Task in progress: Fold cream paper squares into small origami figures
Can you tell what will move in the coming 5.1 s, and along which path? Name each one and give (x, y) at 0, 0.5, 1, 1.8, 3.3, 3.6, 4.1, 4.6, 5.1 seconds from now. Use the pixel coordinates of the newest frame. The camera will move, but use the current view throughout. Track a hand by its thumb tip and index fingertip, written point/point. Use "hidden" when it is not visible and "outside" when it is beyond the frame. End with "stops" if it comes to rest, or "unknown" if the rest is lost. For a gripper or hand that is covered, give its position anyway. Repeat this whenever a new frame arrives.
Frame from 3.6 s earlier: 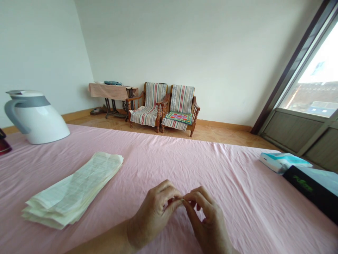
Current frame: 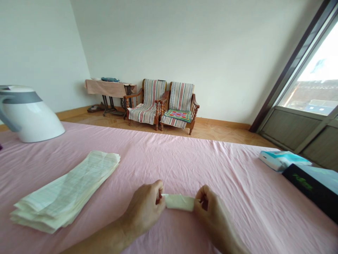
left hand: (160, 197)/(160, 200) (161, 198)/(169, 197) (167, 212)/(184, 206) (166, 213)/(185, 208) (169, 213)/(175, 215) (169, 212)/(169, 219) (168, 217)/(180, 215) (169, 216)/(177, 216) (167, 214)/(173, 218)
right hand: (198, 200)/(198, 204) (198, 202)/(197, 205) (200, 203)/(198, 205) (202, 202)/(197, 202) (187, 227)/(179, 209) (190, 220)/(183, 217) (185, 223)/(179, 206) (186, 223)/(181, 204) (188, 223)/(184, 210)

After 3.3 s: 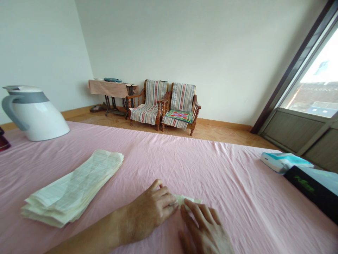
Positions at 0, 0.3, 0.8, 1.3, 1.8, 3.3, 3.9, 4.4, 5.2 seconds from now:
left hand: (172, 211)/(177, 213) (172, 210)/(172, 217) (171, 214)/(182, 213) (172, 214)/(179, 214) (170, 212)/(176, 216) (172, 209)/(176, 210) (172, 209)/(172, 210) (172, 201)/(179, 201) (178, 209)/(179, 212)
right hand: (189, 225)/(181, 207) (192, 219)/(185, 216) (187, 221)/(182, 205) (188, 221)/(183, 203) (190, 221)/(186, 209) (191, 212)/(185, 197) (195, 207)/(194, 194) (198, 208)/(194, 208) (190, 217)/(189, 216)

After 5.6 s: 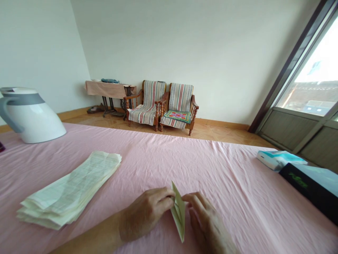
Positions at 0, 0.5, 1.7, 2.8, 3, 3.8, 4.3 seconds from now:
cream origami paper boat: (178, 210) (179, 211) (179, 212) hidden hidden (215, 172) (237, 160)
left hand: (172, 206)/(178, 208) (173, 207)/(173, 217) (172, 208)/(170, 217) (163, 197)/(172, 195) (163, 197)/(173, 196) (165, 202)/(171, 209) (164, 202)/(171, 210)
right hand: (194, 209)/(183, 203) (187, 211)/(181, 215) (188, 212)/(182, 215) unknown

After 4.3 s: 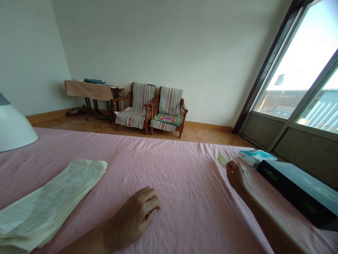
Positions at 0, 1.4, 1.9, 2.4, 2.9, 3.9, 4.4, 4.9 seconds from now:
cream gridded paper sheet: hidden hidden hidden hidden hidden (56, 204) (61, 201) (78, 189)
left hand: (154, 208)/(161, 216) (153, 209)/(161, 215) (152, 209)/(160, 216) (153, 209)/(161, 215) (154, 206)/(160, 212) (92, 186)/(98, 168) (94, 173)/(97, 171) (112, 172)/(110, 180)
right hand: (227, 166)/(227, 167) (229, 163)/(231, 165) (231, 165)/(230, 161) (206, 166)/(204, 167) (179, 186)/(176, 188) (179, 187)/(175, 190) (179, 187)/(175, 190) (177, 188)/(171, 183)

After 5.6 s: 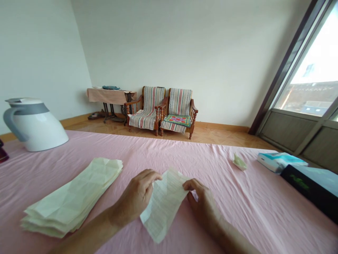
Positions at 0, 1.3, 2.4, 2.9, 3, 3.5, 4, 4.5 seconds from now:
cream gridded paper sheet: (165, 202) (172, 194) (173, 207) (174, 205) (174, 205) (172, 198) stops
left hand: (151, 182)/(163, 182) (157, 185)/(160, 181) (158, 204)/(161, 209) (158, 210)/(159, 218) (158, 209)/(159, 217) (157, 207)/(158, 215) (153, 203)/(160, 175) (155, 204)/(165, 197)
right hand: (190, 193)/(185, 192) (188, 187)/(190, 190) (200, 218)/(189, 199) (196, 199)/(181, 191) (194, 194)/(181, 186) (193, 207)/(192, 198) (188, 193)/(192, 180) (186, 196)/(185, 190)

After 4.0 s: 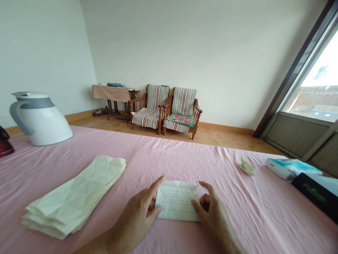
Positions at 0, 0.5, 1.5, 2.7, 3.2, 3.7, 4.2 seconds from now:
cream gridded paper sheet: (178, 201) (177, 202) (180, 202) (179, 201) (178, 201) (179, 197) (180, 210)
left hand: (157, 207)/(165, 178) (159, 207)/(170, 201) (157, 206)/(175, 200) (169, 219)/(174, 200) (169, 219)/(174, 204) (170, 214)/(174, 213) (167, 215)/(173, 220)
right hand: (194, 198)/(198, 184) (191, 200)/(190, 194) (197, 200)/(192, 192) (203, 227)/(191, 197) (207, 231)/(188, 203) (200, 208)/(188, 205) (195, 227)/(183, 217)

